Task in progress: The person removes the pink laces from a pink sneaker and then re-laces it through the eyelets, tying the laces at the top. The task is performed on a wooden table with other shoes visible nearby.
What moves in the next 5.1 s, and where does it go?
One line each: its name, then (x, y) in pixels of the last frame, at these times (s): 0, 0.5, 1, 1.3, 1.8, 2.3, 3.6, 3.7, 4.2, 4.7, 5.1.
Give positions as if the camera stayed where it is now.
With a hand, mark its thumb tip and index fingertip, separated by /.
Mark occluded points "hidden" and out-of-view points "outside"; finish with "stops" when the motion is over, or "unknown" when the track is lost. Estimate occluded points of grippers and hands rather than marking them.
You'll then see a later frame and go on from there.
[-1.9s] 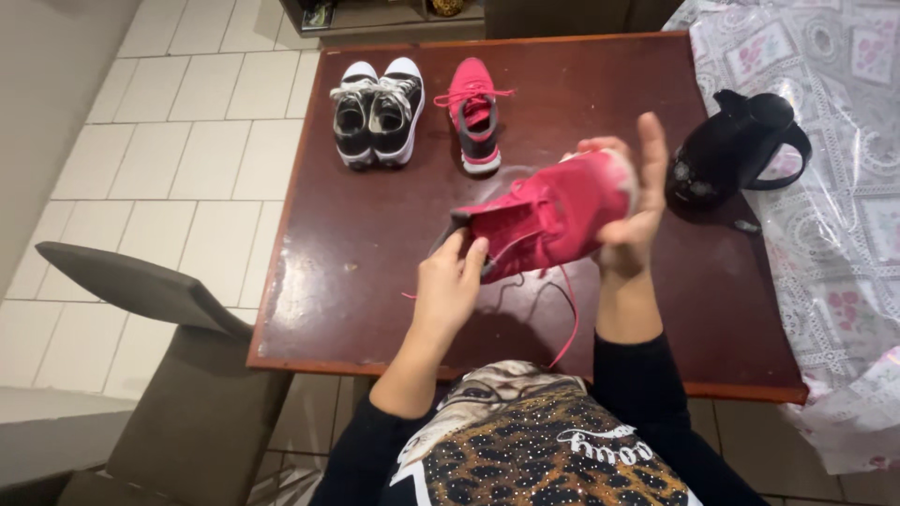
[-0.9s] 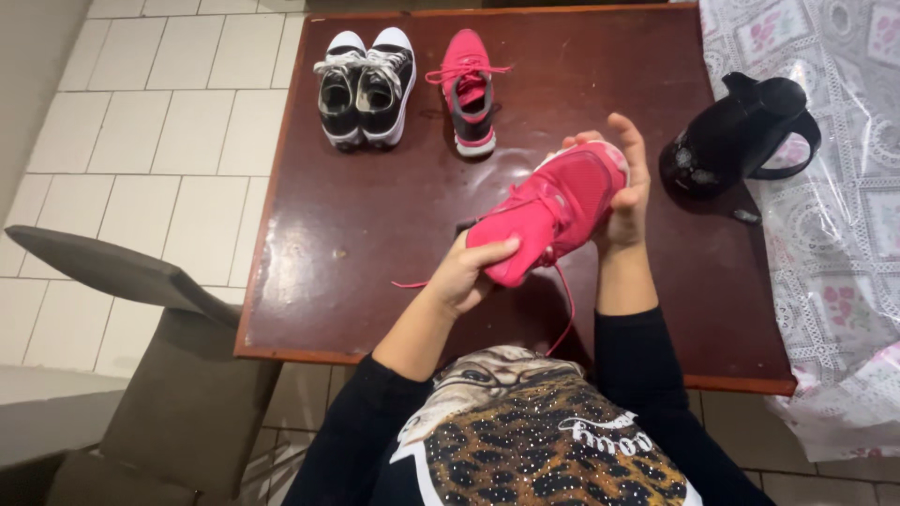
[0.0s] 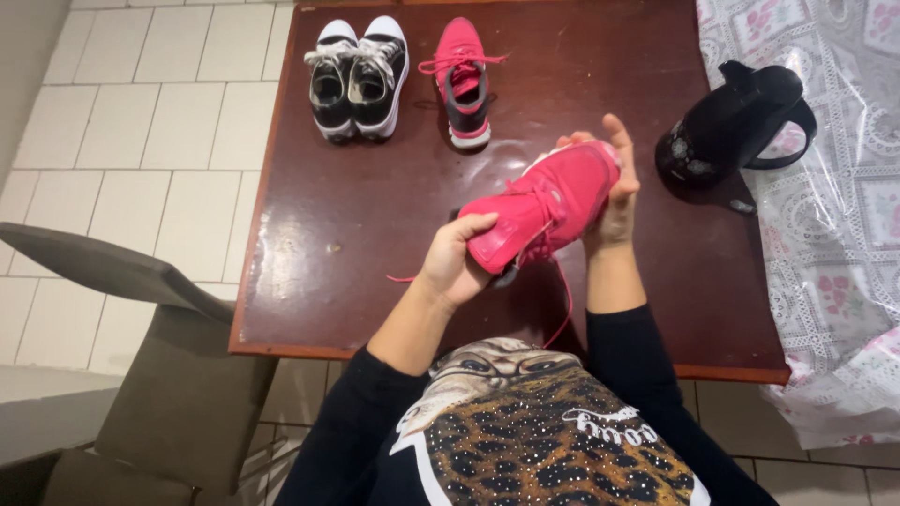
pink sneaker: (543, 211) (506, 227) (502, 251) (507, 263) (507, 262) (508, 266) (461, 259) stops
pink shoelace: (543, 219) (501, 219) (498, 231) (506, 237) (507, 238) (507, 238) (478, 235) (481, 238) (482, 241) (475, 233) (475, 237)
left hand: (488, 217)/(512, 207) (470, 233)/(484, 221) (511, 249)/(533, 248) (488, 241)/(479, 229) (493, 249)/(473, 225) (500, 274)/(480, 224) (348, 242)/(292, 206) (438, 245)/(408, 206) (478, 260)/(477, 264) (521, 268)/(521, 246) (490, 271)/(490, 276)
right hand: (630, 195)/(609, 122) (540, 225)/(555, 214) (541, 221)/(547, 212) (538, 242)/(544, 240) (542, 243)/(542, 241) (548, 250)/(548, 239) (830, 232)/(757, 220) (776, 220)/(692, 199) (656, 230)/(619, 195) (559, 258)/(533, 224) (546, 256)/(529, 225)

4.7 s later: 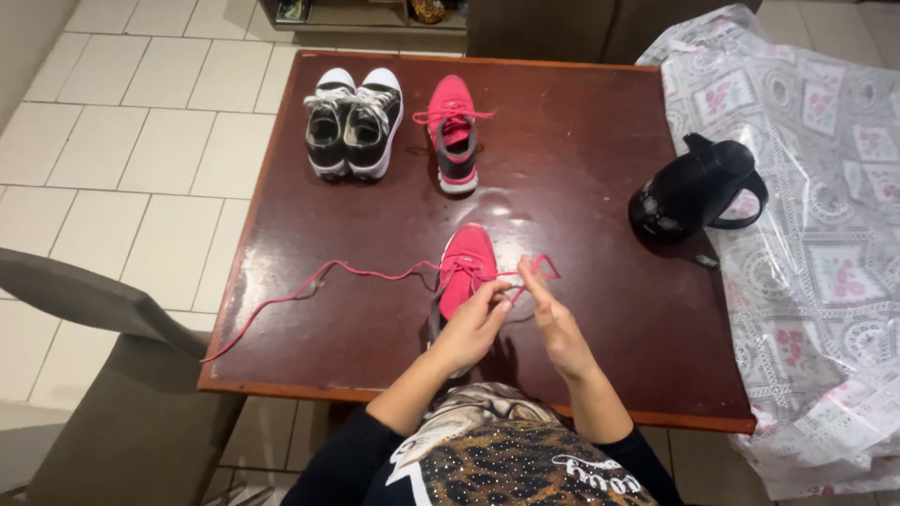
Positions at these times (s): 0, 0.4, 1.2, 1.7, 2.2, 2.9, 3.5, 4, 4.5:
pink sneaker: (463, 288) (463, 288) (463, 288) (462, 299) (462, 299) (483, 283) (484, 316) (486, 318) (486, 310)
pink shoelace: (467, 273) (467, 277) (462, 278) (469, 281) (466, 280) (485, 259) (482, 287) (481, 289) (427, 289)
left hand: (508, 309)/(508, 289) (478, 310)/(477, 316) (477, 331)/(483, 322) (446, 286)/(442, 272) (447, 286)/(447, 277) (459, 249)/(470, 258) (472, 273)/(472, 276) (465, 286)/(468, 290) (282, 257)/(293, 265)
right hand: (547, 301)/(522, 268) (533, 299)/(517, 268) (517, 334)/(507, 322) (571, 272)/(537, 279) (516, 306)/(512, 301) (471, 319)/(476, 275) (471, 315)/(474, 285) (480, 313)/(477, 301) (488, 311)/(485, 288)

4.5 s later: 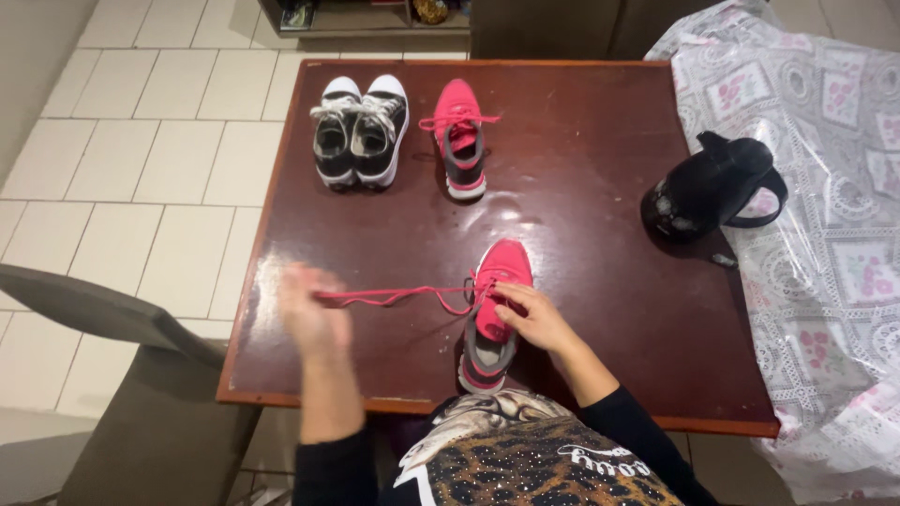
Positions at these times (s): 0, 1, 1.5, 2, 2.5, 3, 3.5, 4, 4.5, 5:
pink sneaker: (495, 312) (498, 310) (493, 307) (484, 310) (483, 315) (483, 309) (486, 305) (506, 296) (501, 303) (511, 257)
pink shoelace: (436, 292) (478, 285) (467, 284) (439, 290) (420, 304) (424, 302) (426, 296) (426, 296) (426, 296) (459, 266)
left hand: (291, 268)/(303, 275) (492, 288)/(488, 287) (461, 271)/(461, 276) (430, 281)/(440, 284) (388, 300)/(398, 304) (418, 331)/(403, 314) (465, 294)/(464, 290) (490, 309)/(495, 309) (510, 302)/(513, 301) (488, 270)/(506, 267)
right hand: (498, 311)/(493, 289) (505, 309)/(509, 293) (503, 308)/(505, 292) (497, 321)/(492, 296) (489, 305)/(484, 309) (480, 315)/(480, 307) (510, 295)/(497, 301) (534, 294)/(510, 299) (519, 274)/(525, 249) (549, 271)/(544, 210)

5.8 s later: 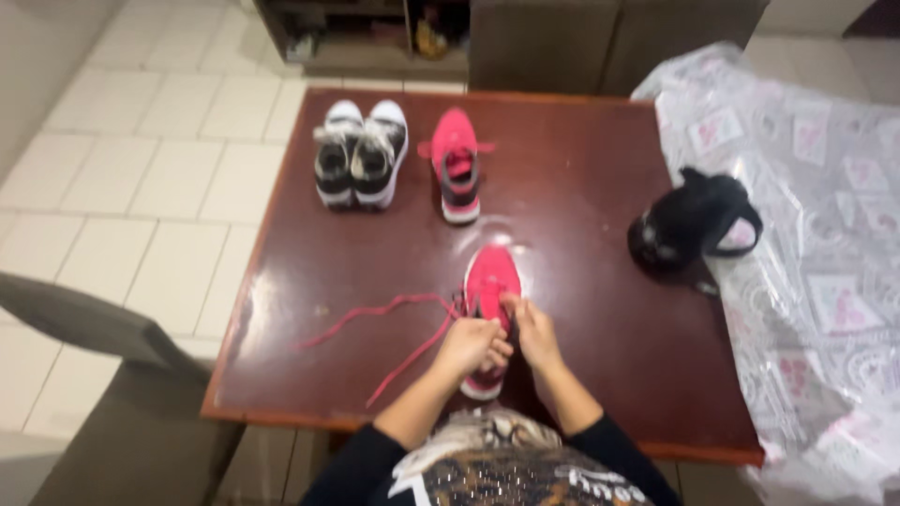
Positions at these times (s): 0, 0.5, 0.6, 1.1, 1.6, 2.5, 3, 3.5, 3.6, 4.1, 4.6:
pink sneaker: (489, 312) (491, 312) (493, 313) (509, 329) (504, 334) (508, 328) (520, 311) (554, 297) (553, 296) (532, 306) (506, 325)
pink shoelace: (447, 304) (447, 304) (447, 304) (433, 313) (454, 318) (480, 328) (489, 325) (525, 300) (527, 299) (511, 301) (476, 298)
left hand: (494, 314)/(503, 337) (494, 298)/(471, 279) (499, 316)/(473, 292) (309, 312)/(313, 308) (442, 323)/(445, 315) (464, 332)/(475, 337) (461, 336)/(469, 338) (527, 339)/(499, 275) (530, 338)/(496, 270) (488, 327)/(468, 278) (463, 319)/(429, 288)
right hand: (520, 303)/(504, 299) (508, 311)/(506, 296) (519, 307)/(516, 296) (540, 321)/(536, 321) (534, 332)/(527, 326) (566, 344)/(545, 339) (578, 400)/(555, 347) (638, 387)/(590, 334) (637, 390)/(592, 334) (593, 425)/(565, 334) (552, 327)/(539, 304)

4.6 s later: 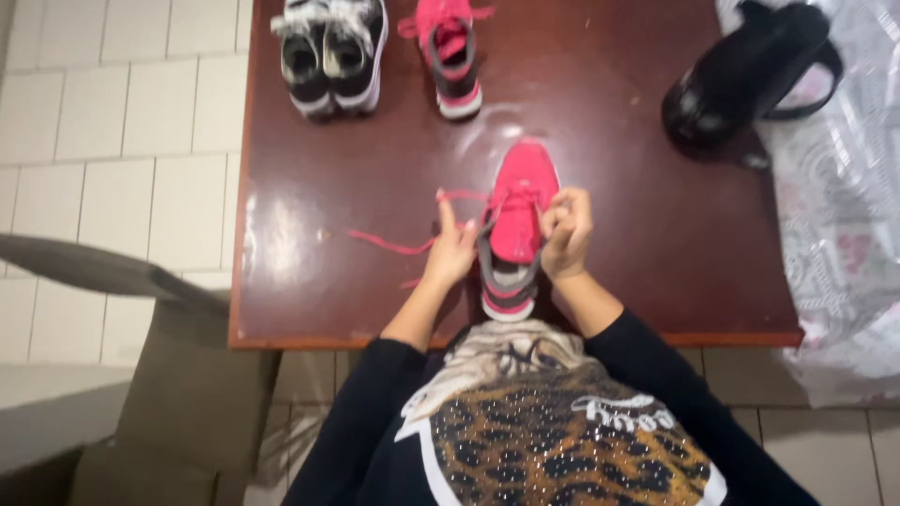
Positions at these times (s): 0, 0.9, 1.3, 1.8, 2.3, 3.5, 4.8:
pink sneaker: (517, 228) (519, 228) (519, 229) (522, 227) (568, 121) (528, 159) (514, 210)
pink shoelace: (485, 197) (399, 214) (391, 224) (468, 216) (551, 131) (495, 173) (487, 202)
left hand: (474, 221)/(433, 190) (101, 249)/(110, 234) (34, 293)/(32, 267) (399, 178)/(403, 171) (535, 166)/(537, 147) (535, 192)/(542, 183) (536, 204)/(542, 195)
right hand: (568, 226)/(555, 198) (540, 216)/(541, 218) (539, 208)/(538, 217) (548, 206)/(538, 210) (576, 332)/(573, 213) (564, 293)/(548, 211) (552, 191)/(533, 193)

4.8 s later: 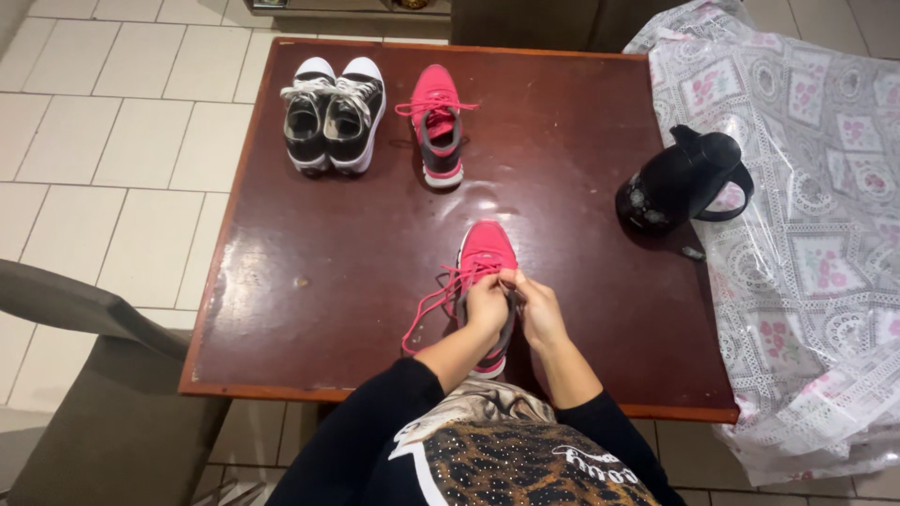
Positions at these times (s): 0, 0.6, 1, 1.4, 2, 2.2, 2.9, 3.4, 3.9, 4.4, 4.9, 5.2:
pink sneaker: (485, 288) (484, 289) (474, 296) (472, 295) (477, 296) (476, 297) (484, 298) (479, 299) (477, 294) (535, 237) (534, 233) (540, 225)
pink shoelace: (461, 278) (472, 272) (486, 271) (532, 284) (475, 277) (475, 277) (495, 283) (488, 281) (476, 273) (528, 244) (532, 241) (535, 232)
left hand: (505, 285)/(511, 277) (474, 292)/(468, 274) (454, 290)/(453, 279) (446, 286)/(446, 276) (459, 289)/(452, 284) (439, 284)/(446, 290) (424, 265)/(409, 292) (408, 282)/(388, 291) (464, 296)/(457, 295) (476, 247)/(482, 225) (477, 236)/(479, 209) (468, 256)/(456, 261)
right hand: (521, 273)/(504, 274) (513, 272)/(495, 273) (606, 267)/(580, 261) (756, 298)/(733, 277) (501, 278)/(511, 257) (501, 279)/(505, 268) (637, 250)/(614, 272) (647, 267)/(633, 281) (503, 281)/(499, 270) (656, 237)/(608, 151) (629, 243)/(603, 151) (618, 245)/(625, 155)

